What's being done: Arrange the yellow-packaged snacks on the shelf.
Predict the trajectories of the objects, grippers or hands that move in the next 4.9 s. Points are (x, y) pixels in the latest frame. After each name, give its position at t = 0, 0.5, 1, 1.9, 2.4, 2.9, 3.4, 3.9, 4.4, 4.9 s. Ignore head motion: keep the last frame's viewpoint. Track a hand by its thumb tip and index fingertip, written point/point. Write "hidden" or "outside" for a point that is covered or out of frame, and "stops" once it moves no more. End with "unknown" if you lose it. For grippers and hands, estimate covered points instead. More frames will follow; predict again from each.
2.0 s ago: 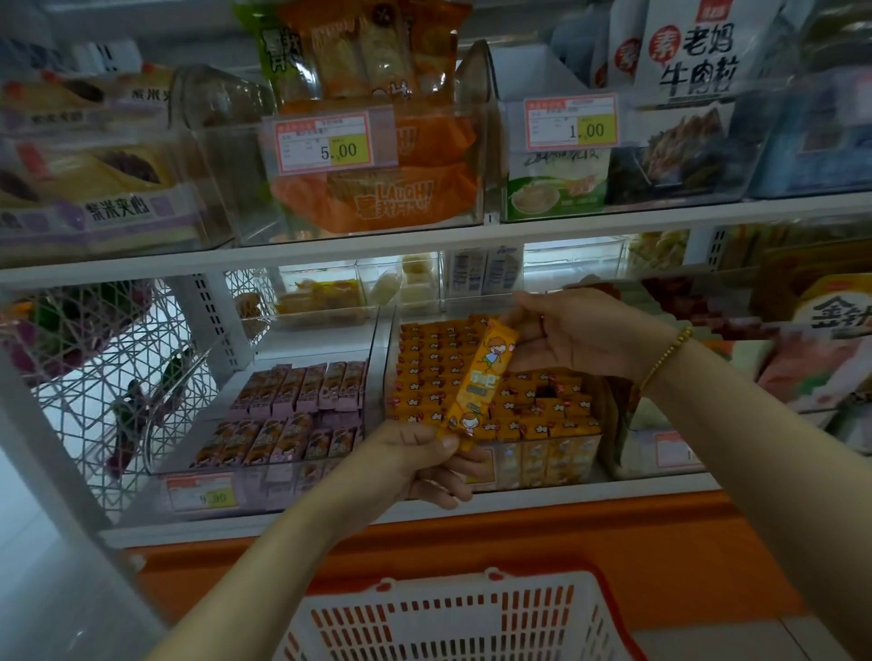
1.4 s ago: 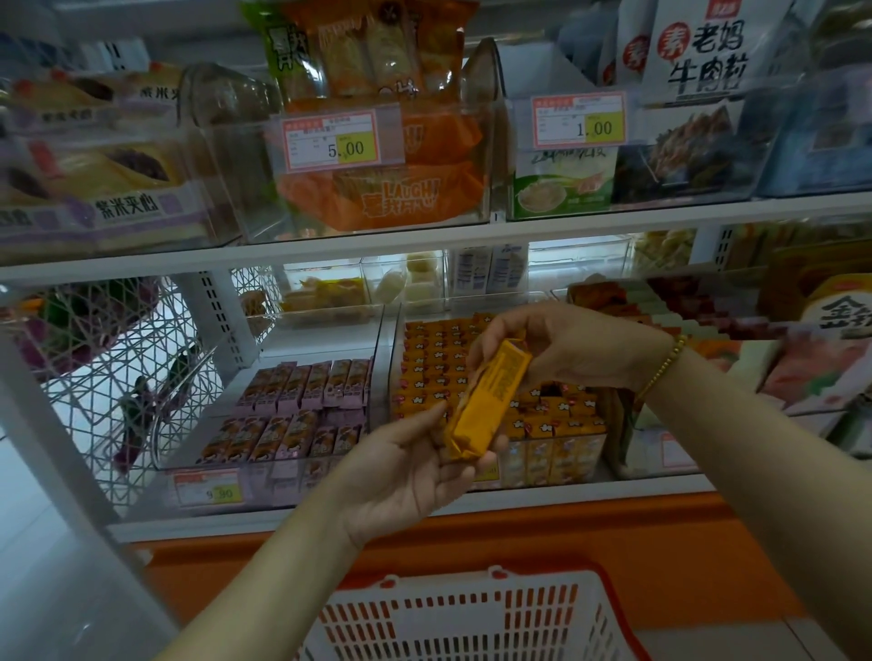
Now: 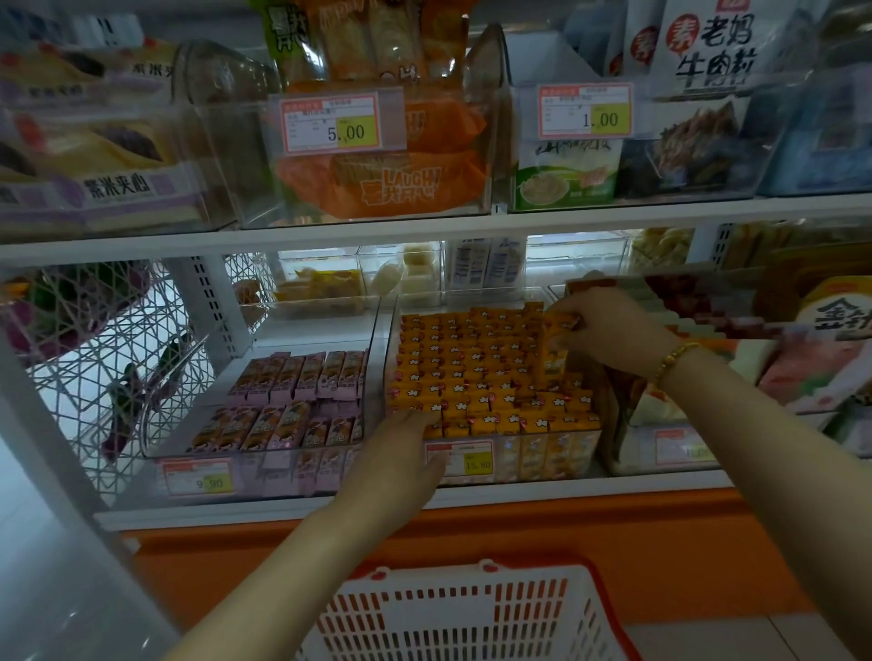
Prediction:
yellow snack packet: (553, 348) (548, 351) (543, 355) (555, 369) hidden hidden hidden hidden hidden hidden
yellow snack packet: hidden hidden hidden hidden hidden (568, 351) (489, 366) (487, 360) (488, 366) (463, 375)

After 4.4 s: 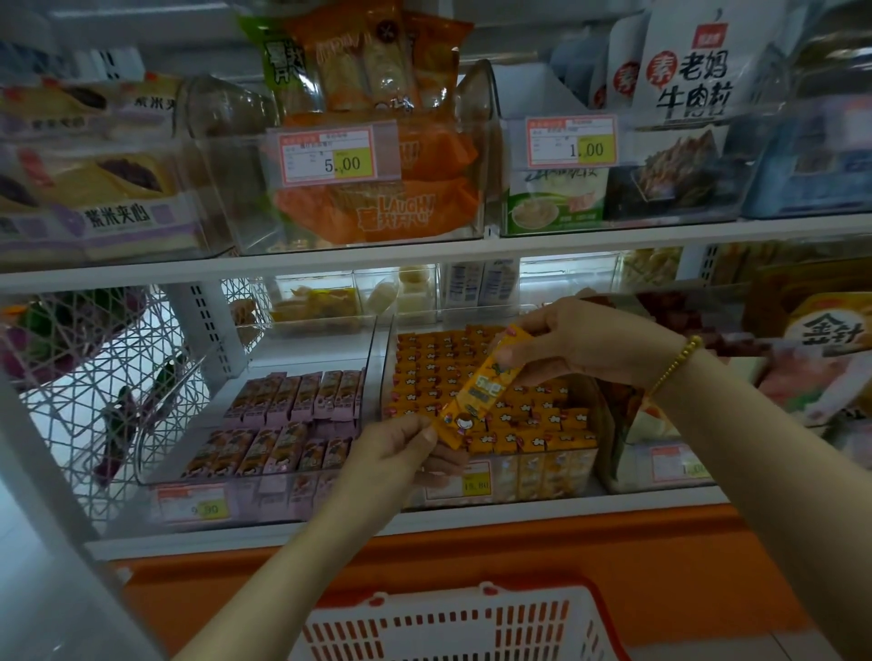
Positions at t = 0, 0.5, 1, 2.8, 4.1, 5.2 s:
yellow snack packet: (484, 387) (459, 398) (451, 409) (559, 370) hidden hidden
yellow snack packet: hidden hidden hidden hidden (498, 392) (479, 396)
left hand: (432, 428)/(454, 447) (445, 412)/(484, 412) (463, 437)/(452, 425) (448, 462)/(446, 404) (471, 437)/(461, 416) (426, 428)/(438, 435)
right hand: (500, 362)/(488, 356) (495, 394)/(471, 364) (469, 342)/(462, 360) (568, 362)/(564, 365) (511, 332)/(511, 346) (494, 342)/(488, 359)

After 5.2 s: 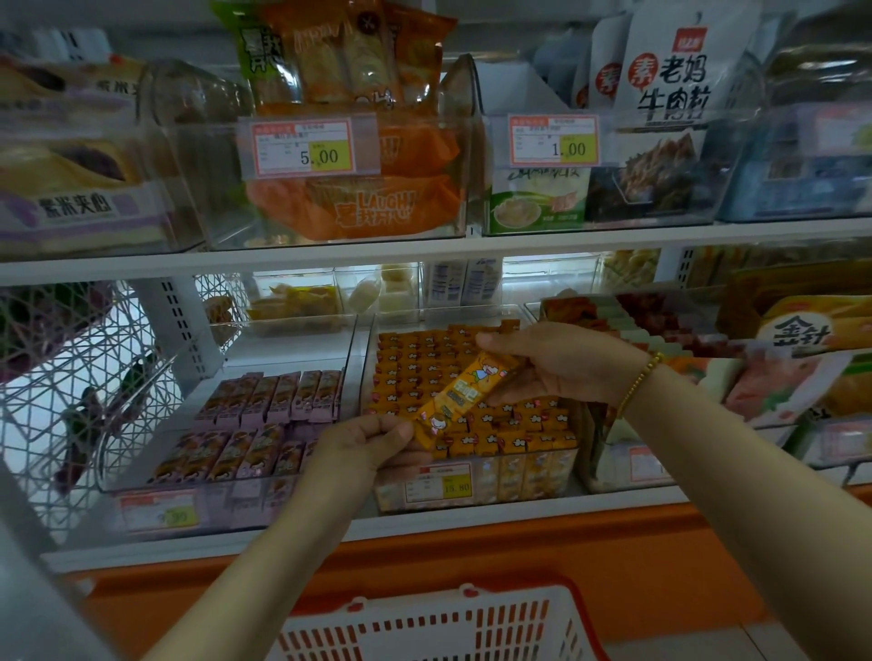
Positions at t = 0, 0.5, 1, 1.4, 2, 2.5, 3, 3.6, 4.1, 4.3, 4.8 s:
yellow snack packet: (461, 397) (451, 399) (445, 412) (432, 384) (523, 347) (542, 348) (536, 371) hidden hidden hidden hidden
left hand: (406, 430)/(419, 437) (402, 421)/(452, 450) (423, 424)/(469, 427) (437, 420)/(449, 419) (412, 452)/(413, 411) (435, 471)/(430, 412) (430, 470)/(431, 415) (442, 484)/(431, 418) (438, 477)/(431, 416) stops
right hand: (476, 342)/(470, 359) (488, 384)/(465, 375) (476, 400)/(455, 377) (463, 370)/(442, 344) (512, 330)/(533, 336) (529, 344)/(531, 315) (549, 352)/(543, 360) (525, 371)/(523, 371) (534, 350)/(527, 352) (533, 359)/(525, 360) (540, 345)/(532, 335)

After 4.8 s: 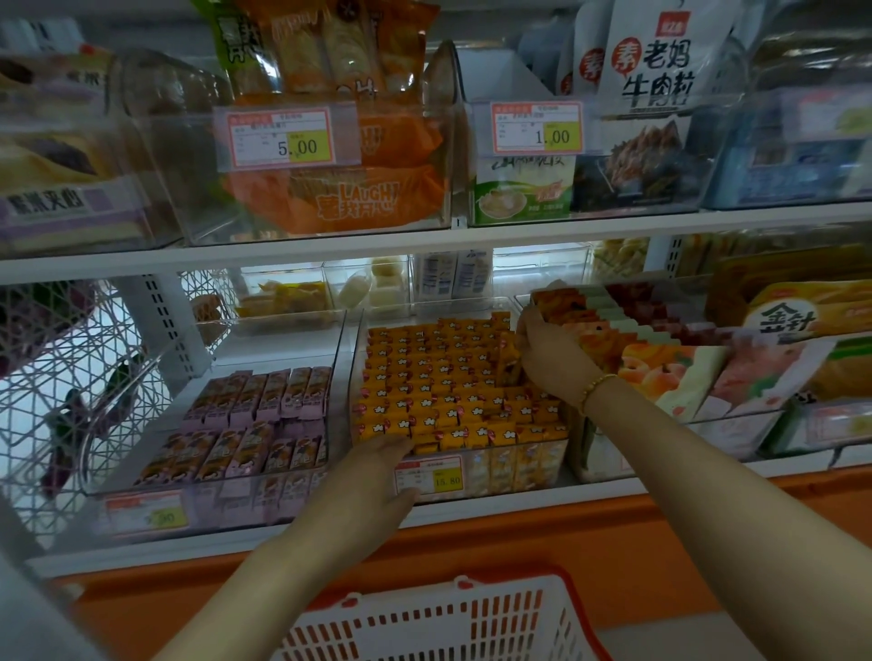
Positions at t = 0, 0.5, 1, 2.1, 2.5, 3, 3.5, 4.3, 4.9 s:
yellow snack packet: (508, 358) (444, 371) (447, 378) (413, 398) (459, 366) (513, 343) (500, 356) hidden hidden
left hand: (424, 470)/(419, 410) (421, 421)/(427, 420) (410, 433)/(420, 440) (429, 431)/(428, 428) (433, 442)/(406, 401) (418, 458)/(415, 409) stops
right hand: (529, 337)/(521, 327) (469, 327)/(464, 332) (476, 317)/(455, 338) (449, 343)/(441, 346) (467, 351)/(465, 334) (521, 331)/(511, 318) (496, 333)/(483, 321) (488, 372)/(491, 365) (497, 362)/(496, 360)

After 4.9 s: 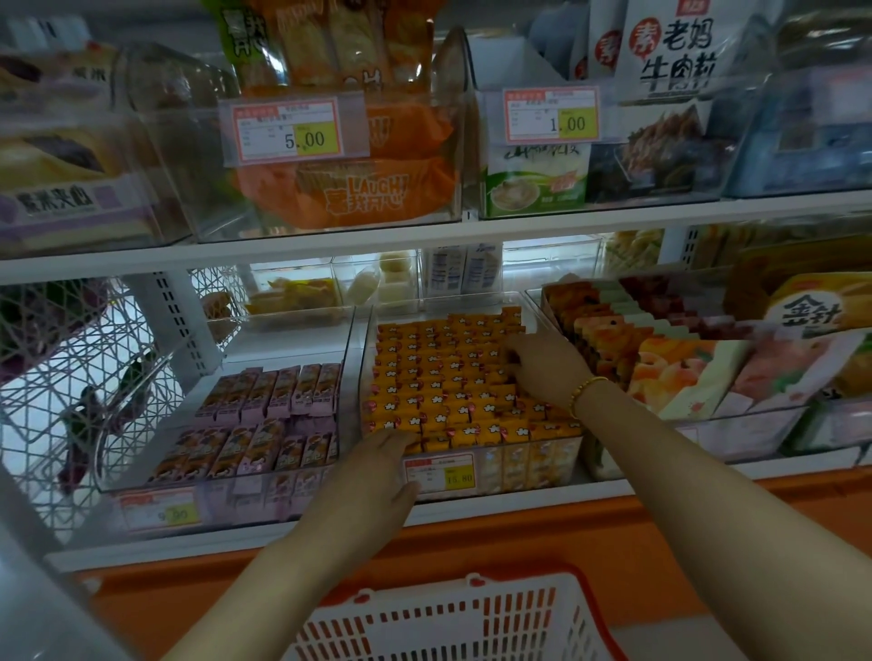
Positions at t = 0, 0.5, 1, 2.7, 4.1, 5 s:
yellow snack packet: hidden (504, 348) (467, 376) (435, 460) (497, 354) hidden
left hand: (427, 462)/(425, 406) (424, 461)/(422, 410) (429, 422)/(434, 426) (423, 488)/(447, 487) (401, 469)/(413, 408) (408, 478)/(411, 414)
right hand: (508, 358)/(507, 356) (525, 321)/(522, 321) (501, 327)/(494, 336) (463, 406)/(438, 401) (497, 347)/(481, 315) (474, 373)/(456, 367)

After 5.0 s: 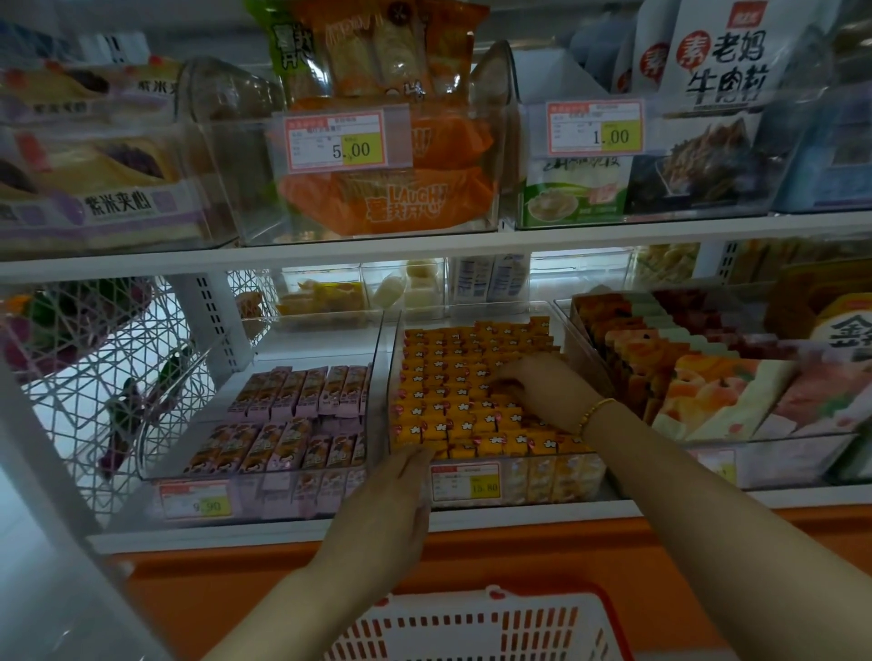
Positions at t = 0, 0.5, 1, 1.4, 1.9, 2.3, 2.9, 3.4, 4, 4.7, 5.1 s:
yellow snack packet: hidden hidden hidden hidden hidden hidden (482, 392) (492, 363) (441, 424) (461, 443) (464, 438)
left hand: (434, 484)/(439, 420) (441, 494)/(438, 424) (438, 493)/(438, 425) (436, 491)/(438, 423) (434, 484)/(441, 423) (435, 487)/(443, 424) (436, 493)/(442, 425) (428, 471)/(431, 408) (434, 485)/(445, 491) (435, 500)/(457, 511) (413, 484)/(458, 490)
right hand: (501, 382)/(483, 375) (518, 380)/(480, 372) (492, 377)/(481, 365) (498, 389)/(502, 387) (494, 380)/(496, 382) (502, 361)/(503, 364) (498, 394)/(463, 380) (488, 359)/(466, 326) (446, 390)/(440, 384) (479, 386)/(467, 402) (491, 412)/(464, 395)

